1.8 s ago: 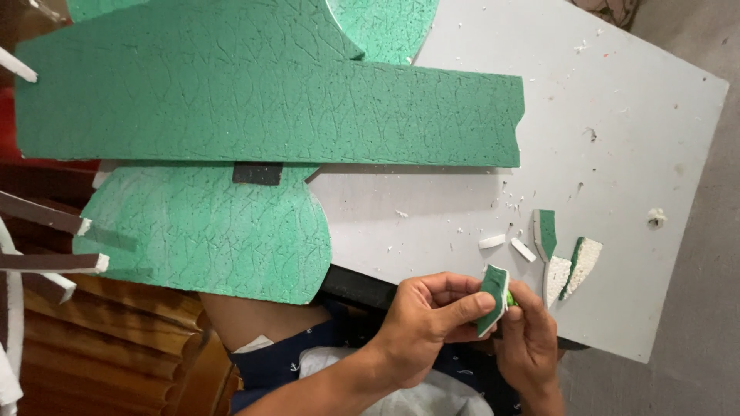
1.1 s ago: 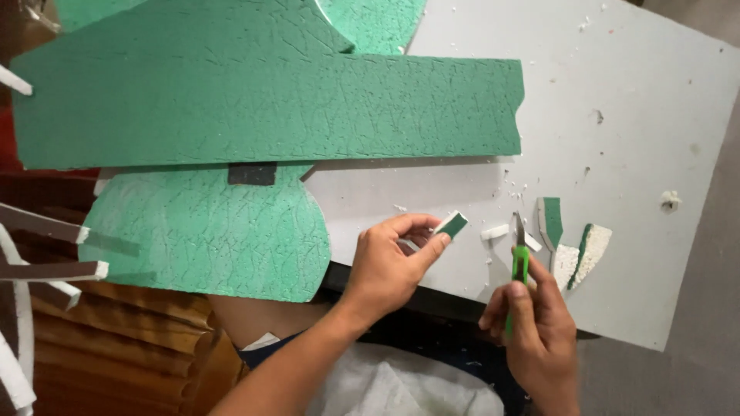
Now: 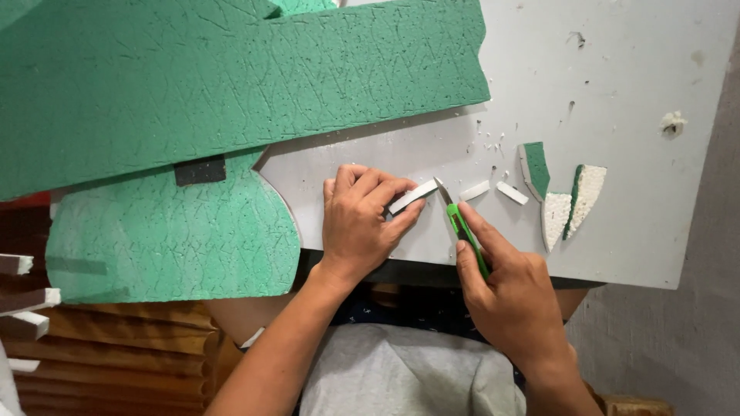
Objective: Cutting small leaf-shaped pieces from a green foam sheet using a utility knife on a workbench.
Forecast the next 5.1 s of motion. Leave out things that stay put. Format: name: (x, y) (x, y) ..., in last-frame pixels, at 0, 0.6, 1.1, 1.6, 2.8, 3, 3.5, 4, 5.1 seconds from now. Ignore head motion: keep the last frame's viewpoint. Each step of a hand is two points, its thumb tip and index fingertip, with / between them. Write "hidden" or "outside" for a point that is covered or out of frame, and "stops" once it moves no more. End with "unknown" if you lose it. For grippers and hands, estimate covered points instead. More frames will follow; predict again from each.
small green leaf-shaped foam piece: (414, 196) (413, 199) (413, 199) (412, 198) (411, 212) (412, 214) stops
green utility knife: (460, 225) (455, 219) (453, 222) (452, 223) (452, 198) (457, 205) (455, 198) (453, 203) (521, 231)
left hand: (423, 200)/(414, 190) (423, 200)/(414, 193) (423, 200)/(416, 194) (423, 202)/(414, 194) (424, 221)/(417, 204) (424, 222)/(418, 205) (417, 222)/(416, 201) (413, 224)/(411, 190) (409, 221)/(413, 209)
right hand: (463, 249)/(457, 202) (459, 242)/(449, 199) (457, 243)/(448, 199) (457, 247)/(445, 204) (433, 222)/(429, 216) (432, 213)/(428, 209) (435, 212)/(430, 212) (433, 221)/(431, 225) (516, 254)/(504, 214)

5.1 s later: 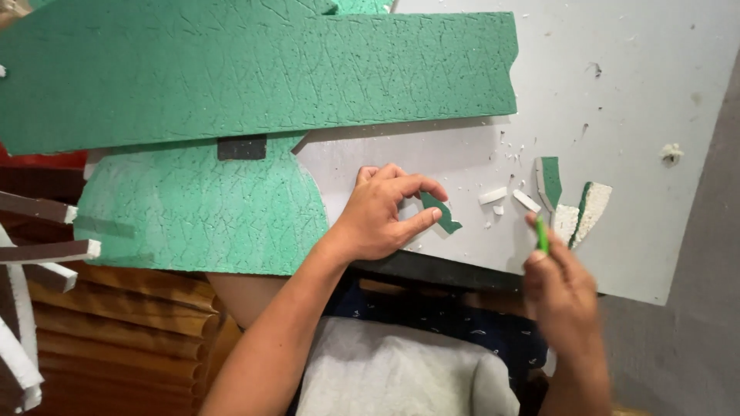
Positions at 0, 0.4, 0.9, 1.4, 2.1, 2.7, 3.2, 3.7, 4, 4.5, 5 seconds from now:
green utility knife: (541, 235) (502, 266) (493, 246) (505, 260) (482, 260) (476, 249) (473, 245) (474, 247) (472, 246) (469, 243) (508, 257)
left hand: (440, 215)/(443, 205) (440, 223)/(444, 202) (445, 219)/(440, 206) (446, 209)/(445, 209) (448, 201)/(451, 197) (447, 200)/(450, 197) (446, 202)/(449, 197) (448, 217)/(451, 197) (449, 217)/(452, 196) (447, 218)/(450, 197) (432, 213)/(434, 194)
right hand: (535, 254)/(524, 219) (504, 291)/(505, 246) (494, 271)/(499, 229) (503, 282)/(506, 243) (485, 280)/(481, 243) (488, 272)/(480, 240) (485, 268)/(478, 237) (486, 270)/(477, 240) (486, 267)/(475, 238) (482, 267)/(475, 237) (508, 287)/(514, 252)

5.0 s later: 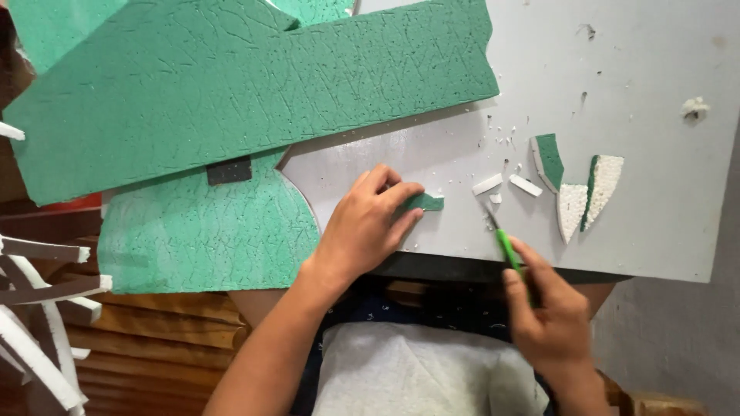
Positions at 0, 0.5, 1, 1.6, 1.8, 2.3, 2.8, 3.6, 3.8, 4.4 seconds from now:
small green leaf-shaped foam piece: (423, 203) (424, 206) (424, 205) (423, 204) (420, 202) (436, 209) (433, 175) (435, 185) stops
green utility knife: (508, 247) (460, 240) (455, 234) (454, 229) (483, 259) (474, 196) (474, 214) (458, 221) stops
left hand: (419, 211)/(418, 192) (424, 213)/(432, 196) (423, 211)/(433, 194) (423, 212)/(432, 191) (423, 214)/(419, 184) (447, 228)/(432, 200) (433, 187)/(427, 168) (436, 197)/(431, 181) (436, 198)/(432, 183) (435, 199)/(434, 187)
right hand: (511, 278)/(513, 241) (458, 258)/(463, 224) (461, 259)/(458, 223) (463, 260)/(457, 223) (478, 286)/(490, 244) (450, 211)/(451, 201) (471, 246)/(478, 195) (461, 252)/(462, 203) (462, 252)/(461, 202) (465, 248)/(460, 200)

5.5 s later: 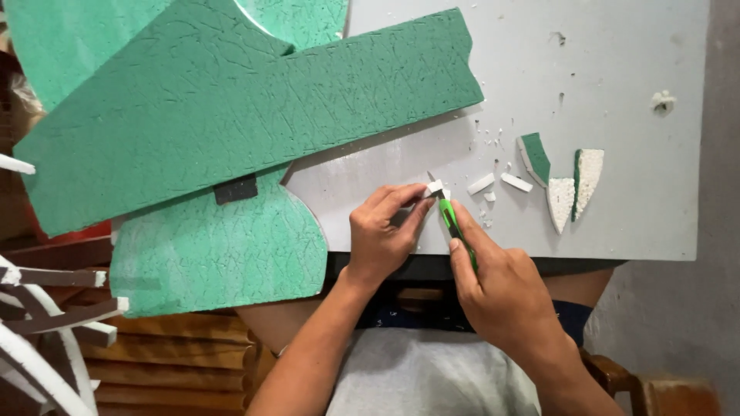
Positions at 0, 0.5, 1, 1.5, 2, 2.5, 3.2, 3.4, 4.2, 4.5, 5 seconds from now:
small green leaf-shaped foam piece: (431, 192) (430, 201) (428, 201) (423, 199) (419, 204) (425, 220) (421, 237) (422, 240) (420, 242) (421, 245) (420, 232)
green utility knife: (451, 220) (485, 182) (466, 176) (496, 197) (475, 209) (483, 230) (464, 238) (461, 235) (469, 234) (465, 238) (475, 242)
left hand: (430, 200)/(426, 188) (432, 205)/(423, 187) (428, 203)/(423, 187) (423, 199)/(419, 182) (418, 201)/(421, 182) (418, 217)/(429, 203) (415, 231)/(431, 218) (416, 233)/(431, 223) (414, 236)/(429, 224) (416, 239)/(433, 228) (414, 230)/(427, 215)
right hand: (455, 249)/(450, 201) (460, 201)/(457, 180) (438, 189)/(437, 186) (472, 203)/(470, 203) (471, 218)/(464, 201) (477, 241)/(470, 220) (465, 247)/(449, 225) (462, 245)/(448, 223) (480, 243)/(463, 243) (476, 245)/(460, 251) (488, 253)/(468, 256)

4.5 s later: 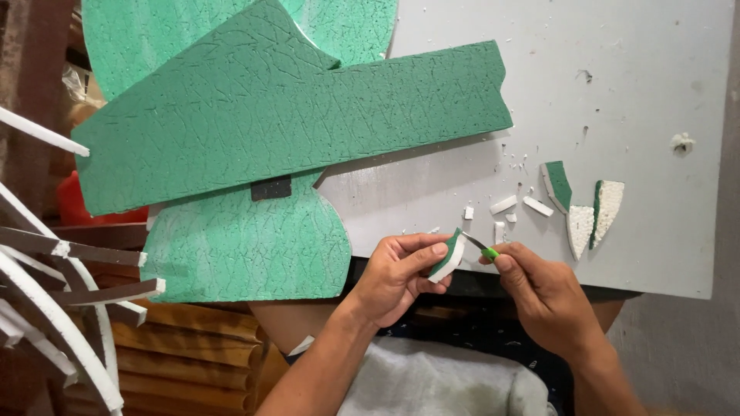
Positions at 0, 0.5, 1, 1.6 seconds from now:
small green leaf-shaped foam piece: (447, 255) (447, 244) (482, 241) (575, 89)
green utility knife: (489, 253) (498, 258) (524, 222) (653, 137)
left hand: (444, 250)/(460, 241) (442, 241)/(453, 228) (468, 256)/(463, 226) (536, 249)/(527, 189)
right hand: (500, 261)/(482, 266) (511, 270)/(490, 271) (495, 233)/(496, 231) (615, 140)/(617, 142)

